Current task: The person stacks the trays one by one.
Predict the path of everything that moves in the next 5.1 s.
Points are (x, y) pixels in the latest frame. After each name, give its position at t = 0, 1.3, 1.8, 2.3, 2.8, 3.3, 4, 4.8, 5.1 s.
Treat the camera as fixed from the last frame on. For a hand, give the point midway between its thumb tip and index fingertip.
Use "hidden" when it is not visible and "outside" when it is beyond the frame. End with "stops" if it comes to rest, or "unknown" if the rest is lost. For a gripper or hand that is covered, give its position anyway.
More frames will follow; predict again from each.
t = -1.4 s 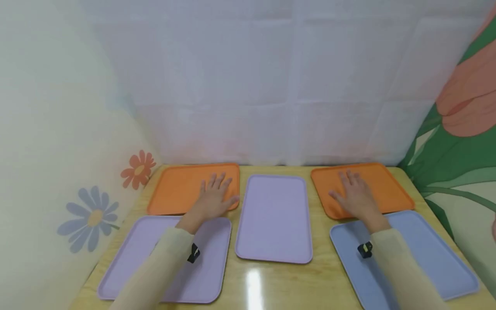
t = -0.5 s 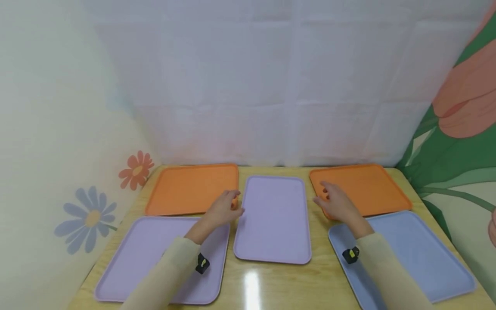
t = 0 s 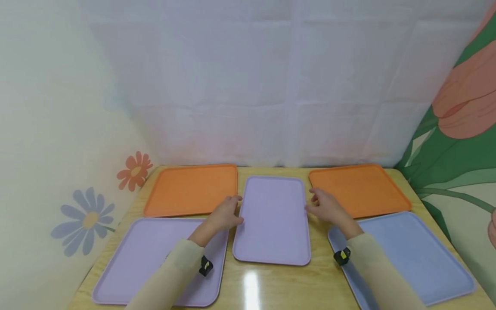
purple tray: (161, 262) (161, 262) (161, 262) (161, 262) (161, 262) (164, 262) (168, 268) (181, 240) (199, 226)
left hand: (227, 208) (226, 216) (184, 207) (141, 217) (126, 218) (124, 219) (121, 228) (116, 220) (129, 216)
right hand: (291, 198) (289, 208) stops

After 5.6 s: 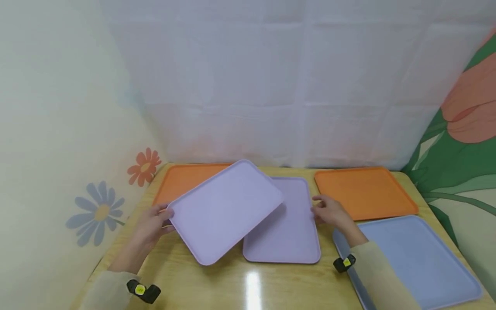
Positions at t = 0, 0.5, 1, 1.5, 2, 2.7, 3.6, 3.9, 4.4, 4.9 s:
purple tray: (226, 210) (249, 203) (258, 199) (263, 203) (268, 213) (274, 220) (280, 217) stops
left hand: (160, 206) (181, 205) (194, 206) (201, 210) (209, 206) (222, 207) (230, 204) stops
right hand: (295, 203) (283, 200) (283, 197) (288, 196) (292, 197) stops

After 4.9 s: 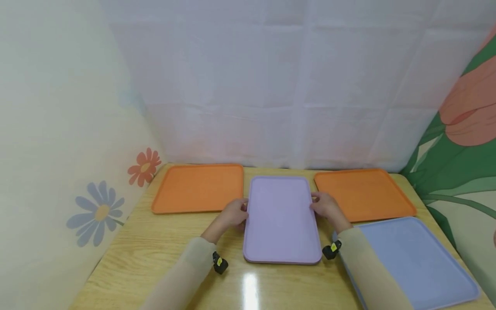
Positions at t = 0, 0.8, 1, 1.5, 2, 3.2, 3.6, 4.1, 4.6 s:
orange tray: (200, 188) (200, 188) (200, 188) (200, 188) (200, 187) hidden (195, 189) (190, 186) (198, 179)
left hand: (232, 206) (208, 196) (181, 187) (155, 185) (150, 188) unknown

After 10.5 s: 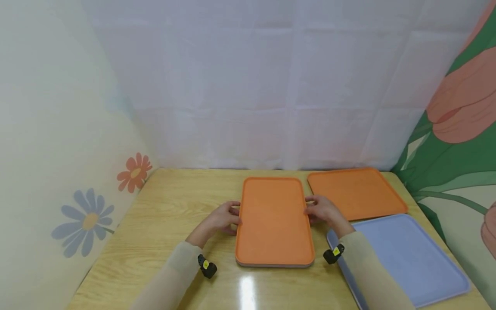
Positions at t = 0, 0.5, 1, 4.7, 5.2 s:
blue tray: (398, 260) (398, 260) (398, 260) (382, 234) hidden
right hand: (288, 205) (297, 196) (318, 194) (408, 209) unknown

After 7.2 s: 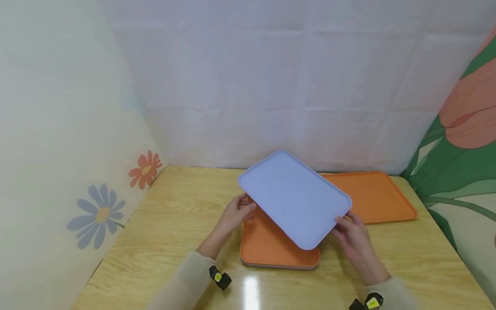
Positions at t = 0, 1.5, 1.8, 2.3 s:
blue tray: (295, 197) (285, 202) (286, 211) (286, 216)
right hand: (319, 212) (305, 200) (304, 192) (303, 199)

